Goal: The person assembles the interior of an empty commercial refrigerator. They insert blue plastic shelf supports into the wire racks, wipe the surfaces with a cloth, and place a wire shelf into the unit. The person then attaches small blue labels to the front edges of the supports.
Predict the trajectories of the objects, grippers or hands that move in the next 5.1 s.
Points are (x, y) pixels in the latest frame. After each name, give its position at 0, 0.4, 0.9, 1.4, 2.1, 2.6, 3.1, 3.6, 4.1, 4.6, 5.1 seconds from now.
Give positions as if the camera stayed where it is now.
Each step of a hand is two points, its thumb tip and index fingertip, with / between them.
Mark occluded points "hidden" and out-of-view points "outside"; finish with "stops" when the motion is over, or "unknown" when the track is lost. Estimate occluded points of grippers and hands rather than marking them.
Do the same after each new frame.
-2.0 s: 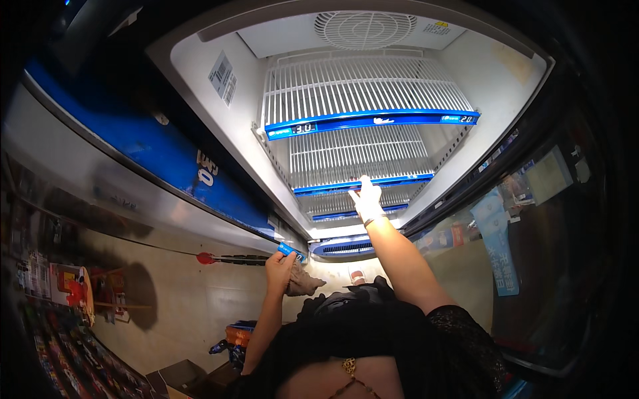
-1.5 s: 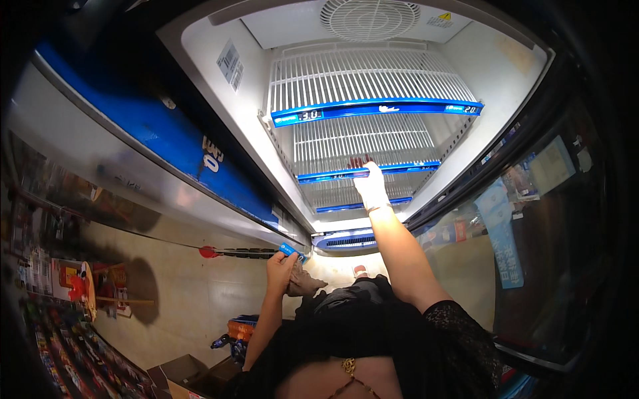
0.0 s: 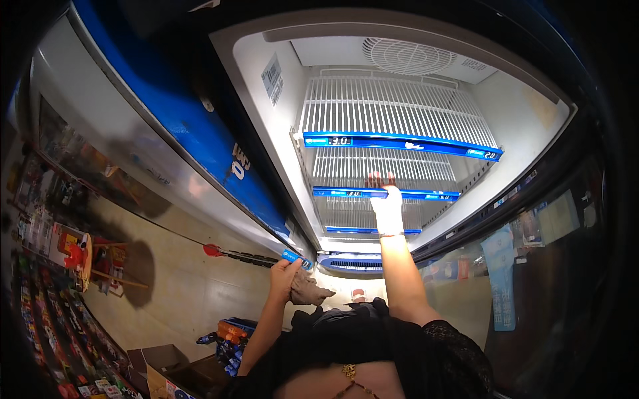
brown cloth: (309, 289) (302, 298) (299, 296) (306, 269) (336, 218) (313, 222) (316, 222) (292, 219) (334, 240) (343, 200) (318, 233)
blue 4.0 price label: (297, 259) (288, 267) (283, 269) (289, 233) (312, 185) hidden hidden hidden (314, 201) (304, 174) (283, 197)
blue 3.0 price label: (346, 193) (353, 184) (362, 173) (360, 189) (358, 179) (360, 180) (358, 181) (336, 178) (324, 175) (326, 174) (306, 212)
left hand: (298, 260)/(298, 267) (289, 271)/(288, 279) (285, 269)/(287, 270) (293, 235)/(300, 242) (318, 188)/(320, 187) (347, 213)/(350, 208) (355, 214)/(361, 205) (327, 203)/(336, 194) (316, 204)/(320, 200) (300, 178)/(308, 181) (288, 202)/(297, 210)
right hand: (385, 188)/(391, 174) (388, 178)/(393, 166) (387, 182)/(392, 177) (397, 186)/(399, 173) (399, 172)/(393, 165) stops

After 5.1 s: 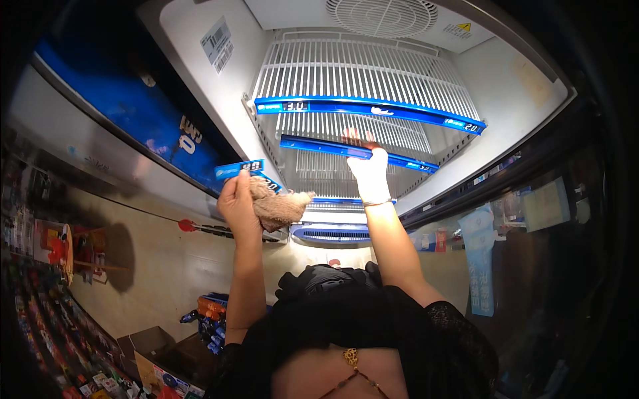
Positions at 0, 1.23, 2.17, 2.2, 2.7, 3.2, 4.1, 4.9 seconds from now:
brown cloth: (279, 205) (303, 186) (301, 184) (302, 184) (302, 179) (305, 176) (321, 170) (312, 168)
blue 4.0 price label: (240, 169) (268, 156) (265, 156) (266, 155) stops
left hand: (245, 173)/(255, 182) (271, 158)/(276, 159) (270, 157)/(277, 159) (268, 158)/(276, 160) (269, 156)/(272, 154) (268, 155)/(271, 153) (281, 149)/(277, 148) (276, 150)/(274, 149)
right hand: (367, 142)/(369, 133) (366, 143)/(367, 131) (353, 143)/(351, 146) (351, 144)/(349, 146) (367, 143)/(365, 134) (348, 147)/(348, 147) (371, 145)/(368, 133) (370, 146)/(368, 133)

